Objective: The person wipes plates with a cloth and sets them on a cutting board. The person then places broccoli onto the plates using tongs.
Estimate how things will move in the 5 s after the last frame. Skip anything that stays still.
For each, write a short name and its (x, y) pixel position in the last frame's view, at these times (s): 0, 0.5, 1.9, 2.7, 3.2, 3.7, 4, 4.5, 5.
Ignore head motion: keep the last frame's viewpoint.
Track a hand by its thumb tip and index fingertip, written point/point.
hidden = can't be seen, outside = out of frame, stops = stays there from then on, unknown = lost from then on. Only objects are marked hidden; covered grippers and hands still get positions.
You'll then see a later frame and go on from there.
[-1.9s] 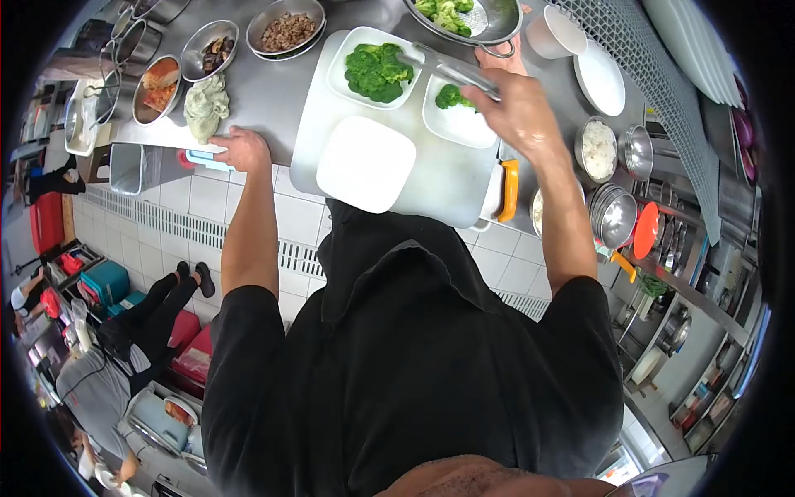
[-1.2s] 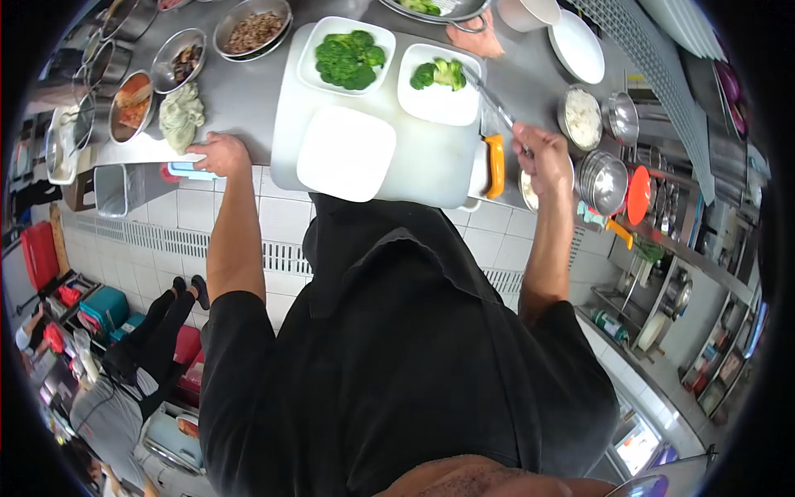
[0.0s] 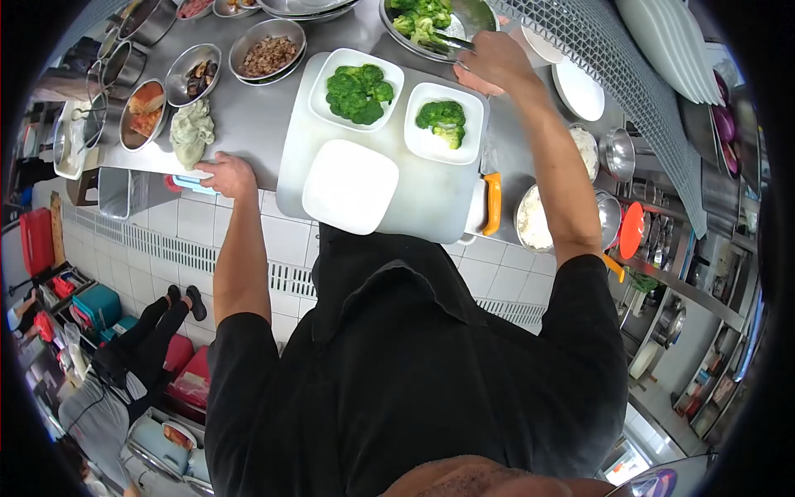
metal tongs: (455, 42) (455, 52) (486, 143) (446, 33) (501, 125) (495, 129) (479, 140) (449, 39) (458, 37)
right hand: (467, 55)/(480, 60) (481, 52)/(484, 59) (507, 141)/(510, 155) (451, 52)/(458, 49) (524, 117)/(536, 127) (512, 119)/(526, 126) (505, 138)/(515, 134) (462, 56)/(469, 50) (471, 54)/(479, 51)

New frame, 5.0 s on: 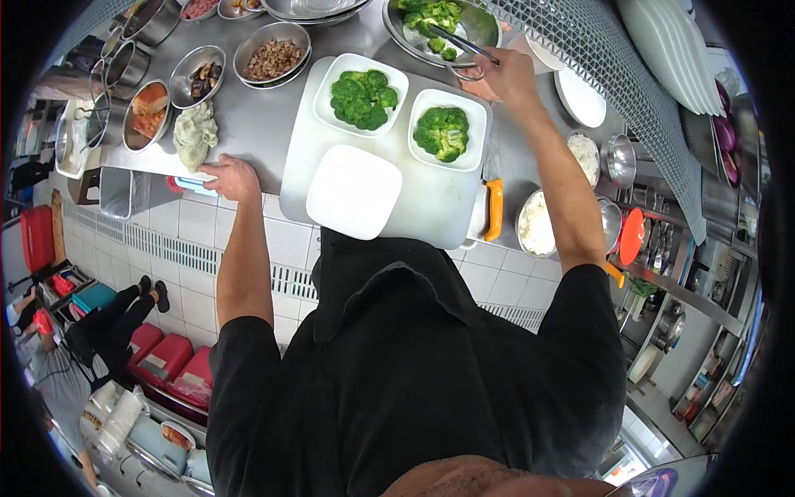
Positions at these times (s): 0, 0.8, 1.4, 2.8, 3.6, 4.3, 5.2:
metal tongs: (462, 43) (478, 56) (479, 42) (492, 163) (472, 64) (501, 154) (488, 163)
right hand: (476, 61)/(483, 58) (487, 63)/(497, 59) (497, 47)/(507, 46) (501, 183)/(509, 176) (482, 60)/(490, 54) (510, 173)/(515, 172) (504, 188)/(508, 184)

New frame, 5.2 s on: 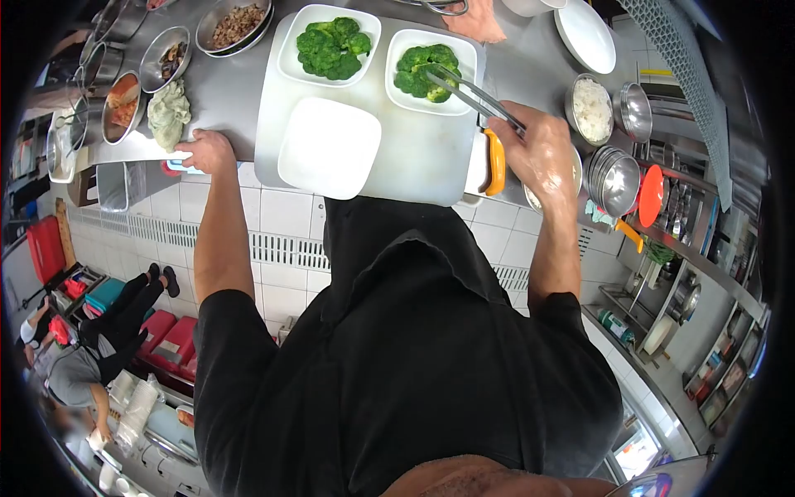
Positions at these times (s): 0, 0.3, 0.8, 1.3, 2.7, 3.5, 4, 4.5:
metal tongs: (475, 98) (515, 43) (409, 57) outside outside (361, 161) (353, 153) outside
round broccoli floret: hidden hidden hidden hidden outside (301, 144) stops
right hand: (496, 127)/(502, 123) (532, 69)/(539, 66) (440, 57)/(454, 51) outside (482, 2)/(483, 8) (382, 174)/(391, 162) (380, 172)/(390, 150) outside

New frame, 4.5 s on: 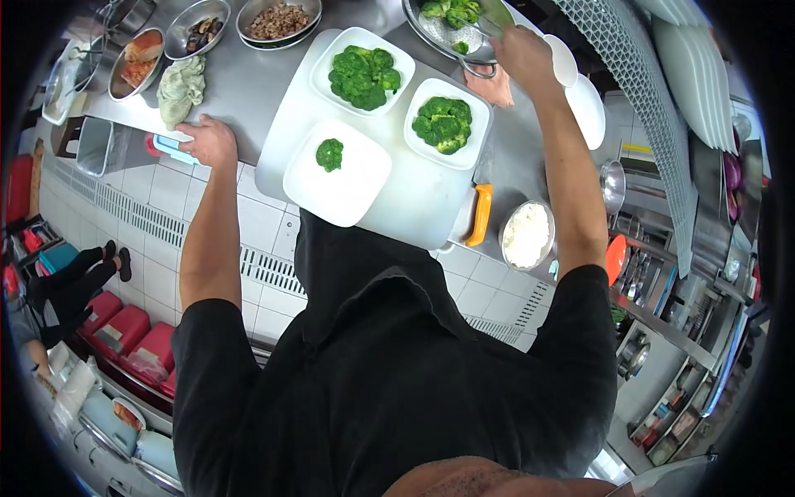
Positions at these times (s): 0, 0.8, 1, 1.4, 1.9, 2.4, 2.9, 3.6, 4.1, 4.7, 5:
metal tongs: (486, 27) (376, 188) (376, 190) (367, 173) (375, 199) (364, 225) (377, 214) (510, 42) (500, 32) (502, 26) (471, 81)
large broccoli floret: hidden hidden hidden hidden hidden hidden hidden (467, 10) (459, 13) (465, 12) (408, 81)
right hand: (495, 41)/(508, 39) (417, 186)/(414, 193) (410, 194)/(411, 202) (403, 182)/(403, 184) (398, 217)/(403, 197) (388, 240)/(398, 242) (401, 223)/(412, 224) (524, 66)/(533, 69) (503, 50)/(519, 51) (517, 40)/(523, 50) (518, 102)/(517, 95)

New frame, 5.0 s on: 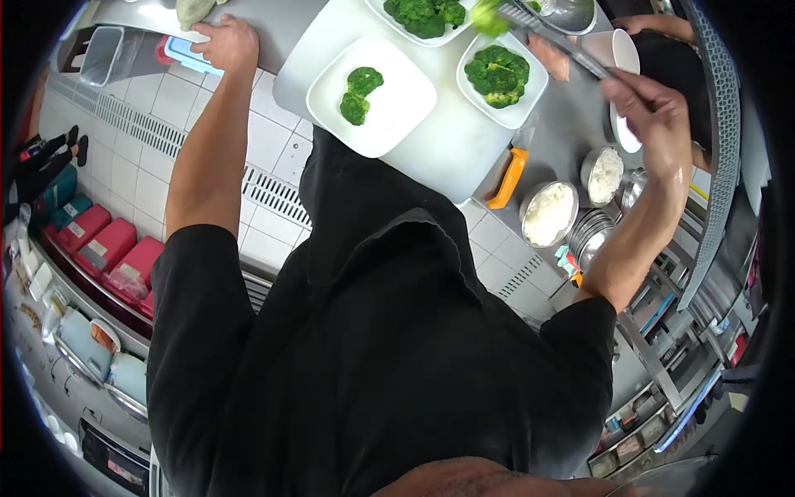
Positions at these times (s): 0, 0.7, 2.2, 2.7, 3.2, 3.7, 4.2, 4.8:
metal tongs: (559, 42) (392, 95) (439, 144) outside (546, 44) (422, 143) (420, 145) outside
large broccoli floret: (489, 17) (389, 90) (384, 82) stops
green broccoli floret: hidden hidden hidden outside (486, 5) (369, 118) stops
right hand: (605, 84)/(602, 76) (439, 120)/(439, 101) (471, 165)/(480, 147) outside (569, 89)/(574, 81) (443, 182)/(461, 156) (448, 171)/(457, 149) (564, 10)/(579, 13)

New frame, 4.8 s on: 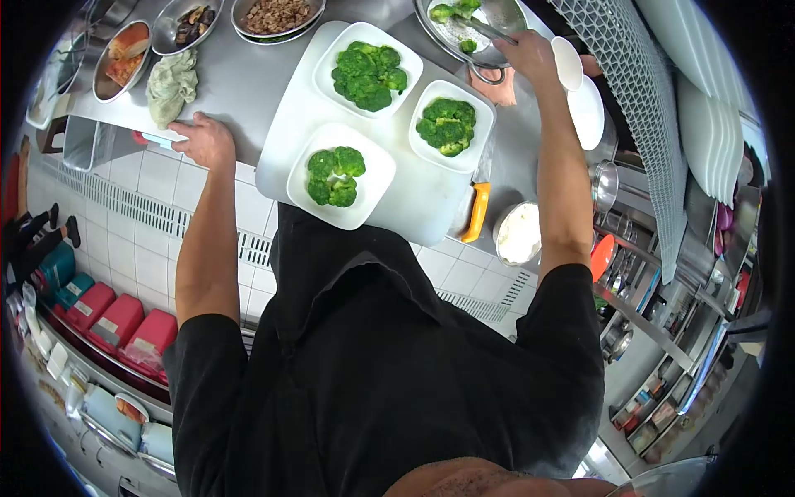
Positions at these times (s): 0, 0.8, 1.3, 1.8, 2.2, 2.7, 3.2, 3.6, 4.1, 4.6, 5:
metal tongs: (487, 31) (422, 231) (401, 190) (388, 200) (407, 205) (479, 85) (480, 21) (408, 188) (378, 209) (498, 112) (484, 26)
broccoli floret with pale underside: hidden (368, 174) (361, 180) (335, 193) (335, 184) stops
broccoli floret with pale stem: hidden hidden hidden hidden hidden (440, 15) (440, 15) (375, 165) (343, 169) stops
right hand: (497, 43)/(512, 38) (440, 248)/(447, 239) (434, 215)/(431, 186) (419, 196)/(421, 207) (433, 201)/(432, 217) (502, 130)/(507, 121) (487, 30)/(502, 31) (430, 217)/(429, 214) (391, 235)/(401, 219) (496, 138)/(510, 125) (500, 41)/(512, 34)

